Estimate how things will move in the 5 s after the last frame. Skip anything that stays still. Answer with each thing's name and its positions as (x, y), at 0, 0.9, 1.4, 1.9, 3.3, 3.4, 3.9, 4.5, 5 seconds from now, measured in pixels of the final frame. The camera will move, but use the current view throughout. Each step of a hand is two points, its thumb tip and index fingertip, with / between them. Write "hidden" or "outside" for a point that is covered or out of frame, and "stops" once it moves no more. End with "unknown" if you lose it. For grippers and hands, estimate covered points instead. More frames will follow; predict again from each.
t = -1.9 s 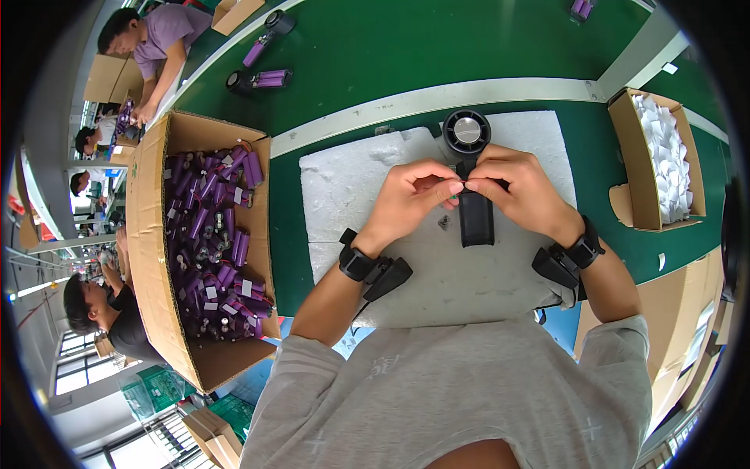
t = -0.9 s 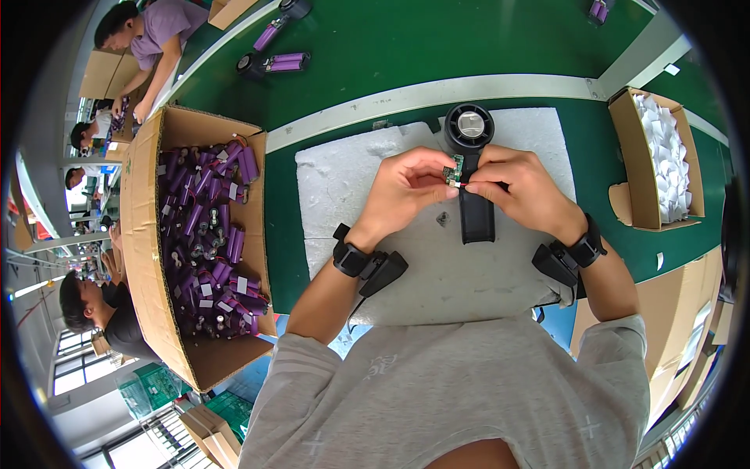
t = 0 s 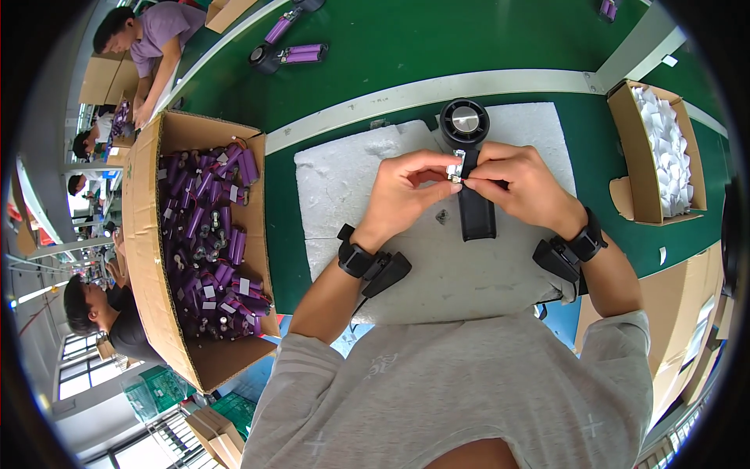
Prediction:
purple battery pack with wire: hidden hidden hidden hidden (502, 189) (502, 189) (512, 199) (523, 212) (518, 210)
left hand: (454, 188)/(460, 162) (450, 182)/(457, 157) (450, 181)/(458, 160) (450, 179)/(459, 162) (454, 180)/(466, 156) (454, 179)/(465, 154) (452, 180)/(472, 166) (463, 187)/(483, 168) (464, 181)/(476, 160)
right hand: (474, 185)/(474, 179) (470, 179)/(468, 151) (469, 178)/(466, 151) (471, 176)/(466, 152) (478, 181)/(474, 163) (479, 179)/(474, 160) (478, 174)/(487, 166) (508, 225)/(502, 187) (536, 244)/(498, 174)

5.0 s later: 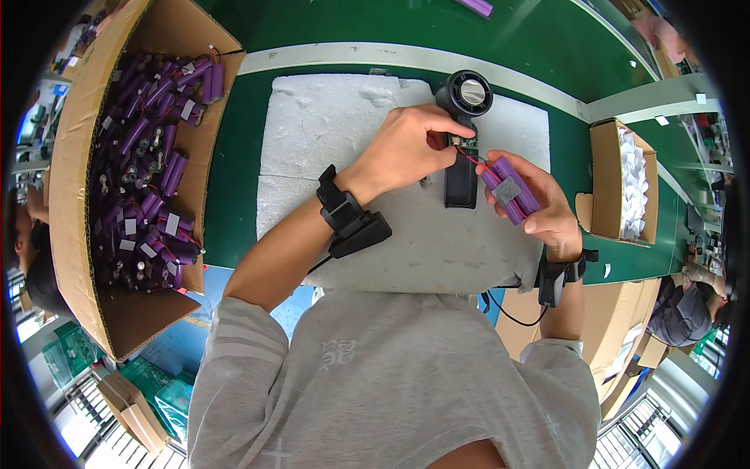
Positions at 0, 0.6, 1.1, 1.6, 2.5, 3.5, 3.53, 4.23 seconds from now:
purple battery pack with wire: (509, 190) (509, 187) (474, 191) (465, 186) stops
left hand: (452, 152)/(469, 135) (458, 158)/(473, 135) (459, 151)/(470, 137) (459, 148)/(470, 136) (457, 146)/(472, 136) (460, 156)/(473, 138) (460, 156)/(472, 137) (460, 169)/(469, 142)
right hand: (530, 221)/(487, 154) (508, 232)/(497, 153) (465, 220)/(468, 149) (463, 214)/(468, 163) (469, 212)/(471, 169) (471, 210)/(494, 177) stops

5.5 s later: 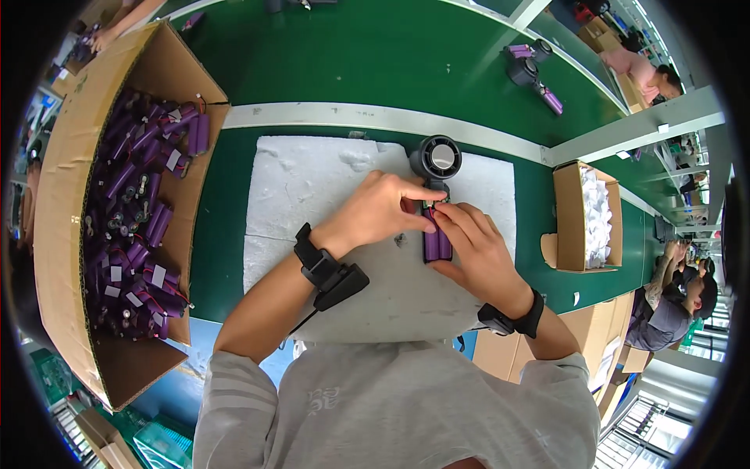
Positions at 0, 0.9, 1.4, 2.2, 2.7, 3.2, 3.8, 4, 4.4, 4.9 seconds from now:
black handheld fan housing with circuit board: (436, 196) (525, 83) stops
purple battery pack with wire: (437, 236) hidden hidden hidden (527, 97) stops
black handheld fan housing with circuit board: hidden outside (347, 5) (402, 211) (396, 233) (409, 210) (445, 196) (437, 198) (435, 199) (421, 202)
purple battery pack with wire: (198, 134) (198, 134) (198, 134) (198, 134) (215, 133) (469, 171) (459, 225) (445, 226) (442, 222) (424, 223)
left hand: (431, 231)/(442, 201) (417, 157)/(412, 133) (404, 142)/(398, 123) (438, 198)/(434, 182) (445, 204)/(432, 192) (435, 212)/(428, 204) (421, 233)/(418, 206) (410, 234)/(412, 206) (405, 225)/(411, 204) (389, 221)/(401, 205)
right hand: (441, 265)/(439, 217) (395, 37)/(392, 14) (384, 25)/(387, 19) (303, 158)/(311, 145) (218, 147)/(215, 126) (452, 160)/(435, 139) (434, 216)/(442, 207) (424, 221)/(431, 210) (421, 219)/(430, 211) (412, 220)/(417, 213)

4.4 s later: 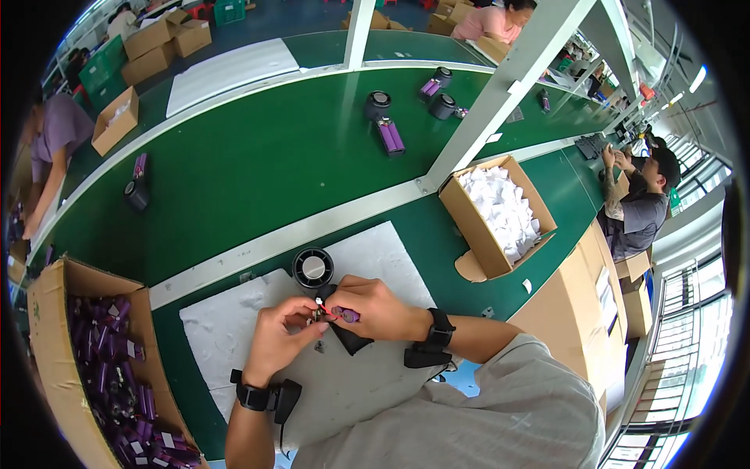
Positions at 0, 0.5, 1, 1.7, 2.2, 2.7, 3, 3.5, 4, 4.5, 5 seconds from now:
black handheld fan housing with circuit board: (329, 300) (323, 306) (314, 304) (314, 305) (329, 306) stops
purple battery pack with wire: (347, 314) (332, 322) (320, 322) (319, 325) (359, 305) hidden hidden hidden hidden hidden hidden
left hand: (323, 328)/(318, 309) (309, 331)/(311, 314) (292, 328)/(300, 322) (300, 330)/(302, 323) (313, 327)/(312, 321) (317, 319)/(317, 319) (318, 318)/(319, 320) (320, 321)/(319, 316) (318, 327)/(317, 307) stops
right hand: (332, 318)/(333, 309) (326, 321)/(325, 316) (321, 324)/(318, 316) (322, 324)/(321, 319) (334, 310)/(334, 300) (337, 321)/(332, 317) (338, 320)/(336, 318) (335, 315)/(331, 311) (334, 319)/(330, 315) (336, 317)/(334, 314) (339, 314)/(337, 311)

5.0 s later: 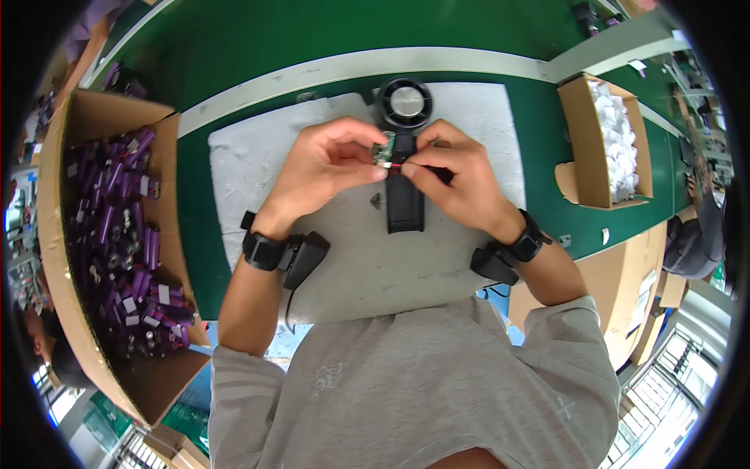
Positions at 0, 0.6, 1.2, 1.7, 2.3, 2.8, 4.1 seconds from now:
left hand: (380, 176)/(385, 145) (370, 175)/(386, 140) (383, 171)/(396, 145) (395, 174)/(405, 154) (386, 176)/(398, 150) (388, 173)/(400, 147) (381, 165)/(403, 144)
right hand: (409, 169)/(408, 165) (398, 175)/(402, 170) (407, 168)/(405, 140) (417, 167)/(415, 141) (416, 168)/(412, 150) (416, 165)/(413, 146) (434, 205)/(425, 159)

